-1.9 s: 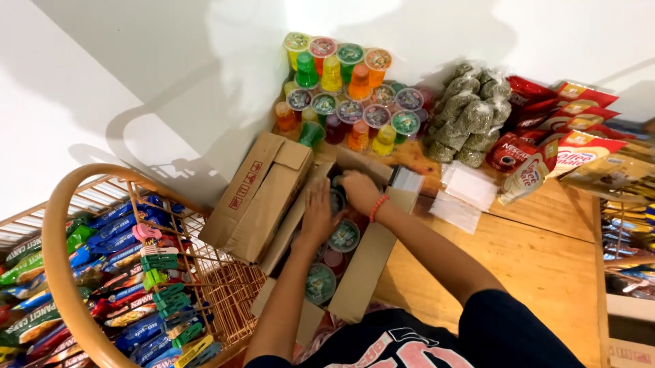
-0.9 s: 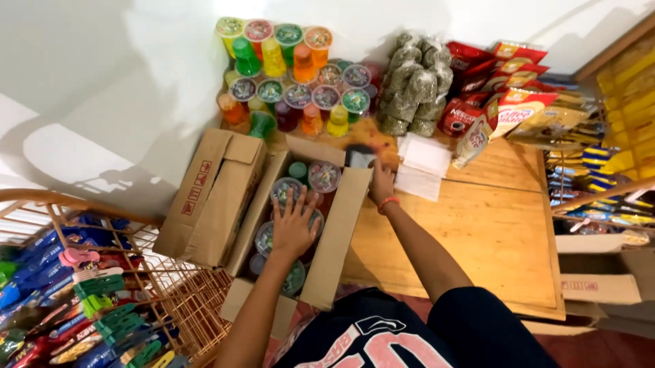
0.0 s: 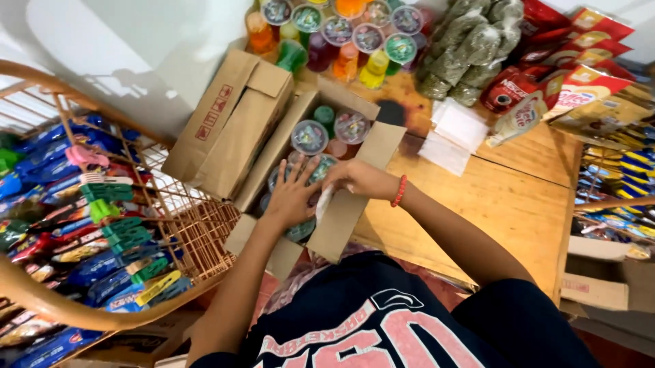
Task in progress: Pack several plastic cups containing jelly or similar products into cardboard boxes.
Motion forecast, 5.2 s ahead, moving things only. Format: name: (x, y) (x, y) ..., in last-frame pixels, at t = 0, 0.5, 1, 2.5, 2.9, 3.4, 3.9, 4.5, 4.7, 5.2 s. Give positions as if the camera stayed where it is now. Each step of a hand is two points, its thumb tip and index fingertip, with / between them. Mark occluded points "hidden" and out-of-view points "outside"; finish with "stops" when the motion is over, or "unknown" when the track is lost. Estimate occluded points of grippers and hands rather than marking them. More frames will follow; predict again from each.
cardboard box of jelly cups: (315, 174) (315, 174) (315, 174) (315, 174) (315, 174) (303, 173) (298, 178) (310, 180) (304, 178) (294, 180)
small clear plastic packet: (323, 202) (319, 217) hidden hidden hidden hidden hidden hidden hidden hidden
left hand: (320, 205)/(327, 178) (314, 208)/(324, 190) (312, 212)/(326, 175) (316, 196)/(324, 176) (297, 199)/(309, 178) (258, 261)/(288, 222) (260, 265)/(294, 237) (301, 211)/(298, 182) (299, 211)/(295, 182) (282, 211)/(282, 205)
right hand: (350, 187)/(324, 187) (341, 199)/(322, 201) (324, 219)/(313, 216) (330, 235)/(319, 227) (346, 217)/(331, 206) (380, 174)/(369, 155) (385, 158)/(368, 107) (382, 164)/(357, 142) (374, 153)/(355, 144) (354, 153)/(323, 121)

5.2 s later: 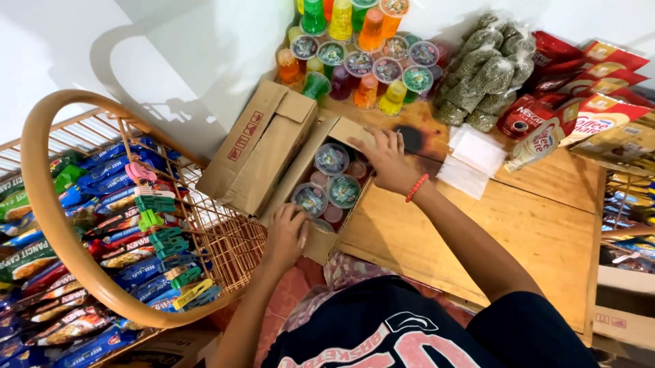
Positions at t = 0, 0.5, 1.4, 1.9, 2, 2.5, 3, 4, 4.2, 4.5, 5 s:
cardboard box of jelly cups: (330, 187) (327, 192) (329, 190) (319, 189) (325, 193) (384, 188) (398, 171) (397, 185) stops
left hand: (306, 224)/(307, 218) (301, 238)/(295, 243) (317, 210)/(311, 194) (302, 231)/(282, 211) (304, 230)/(286, 210) (342, 191)/(339, 168) (348, 161)/(330, 131) (416, 173)/(441, 158) (415, 156)/(439, 145) (414, 165)/(433, 155) (417, 189)/(427, 172)
right hand: (376, 172)/(348, 141) (361, 172)/(339, 142) (347, 166)/(347, 151) (340, 135)/(351, 122) (348, 138)/(362, 130) (441, 172)/(457, 167) (457, 166)/(458, 148) (435, 179)/(458, 169) (453, 177)/(473, 154) (477, 177)/(486, 155) (468, 180)/(473, 156)

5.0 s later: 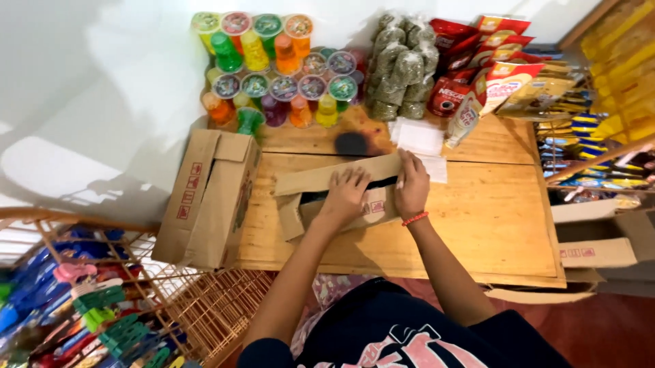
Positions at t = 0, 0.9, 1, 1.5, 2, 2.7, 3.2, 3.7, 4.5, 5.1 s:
cardboard box of jelly cups: (343, 194) (346, 195) (348, 195) (348, 193) (348, 195) (343, 196) (345, 191) (344, 196) (324, 225) (300, 245)
left hand: (363, 194)/(366, 176) (307, 207)/(313, 190) (314, 205)/(316, 189) (364, 205)/(358, 175) (399, 194)/(396, 174) (390, 188)/(378, 156) (292, 190)/(280, 165) (305, 204)/(269, 177) (266, 239)/(248, 237) (232, 277)/(230, 270)
right hand: (405, 173)/(401, 150) (397, 167)/(403, 149) (396, 170)/(399, 149) (409, 148)/(398, 149) (399, 152)/(396, 156) (388, 155)/(389, 153) (396, 166)/(399, 144) (388, 168)/(396, 152) (362, 185)/(367, 170) (336, 188)/(332, 191)

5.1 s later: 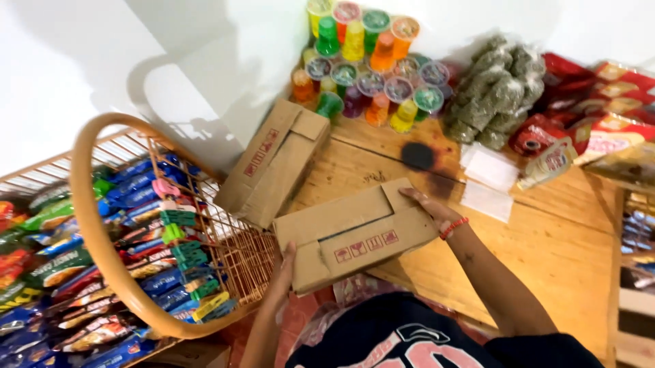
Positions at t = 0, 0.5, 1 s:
cardboard box of jelly cups: (355, 233) (296, 167) (272, 159)
left hand: (290, 240)/(284, 235) (236, 215)/(231, 210) (225, 202)/(221, 207)
right hand: (404, 191)/(397, 193) (352, 105)/(334, 101) (299, 97)/(287, 100)

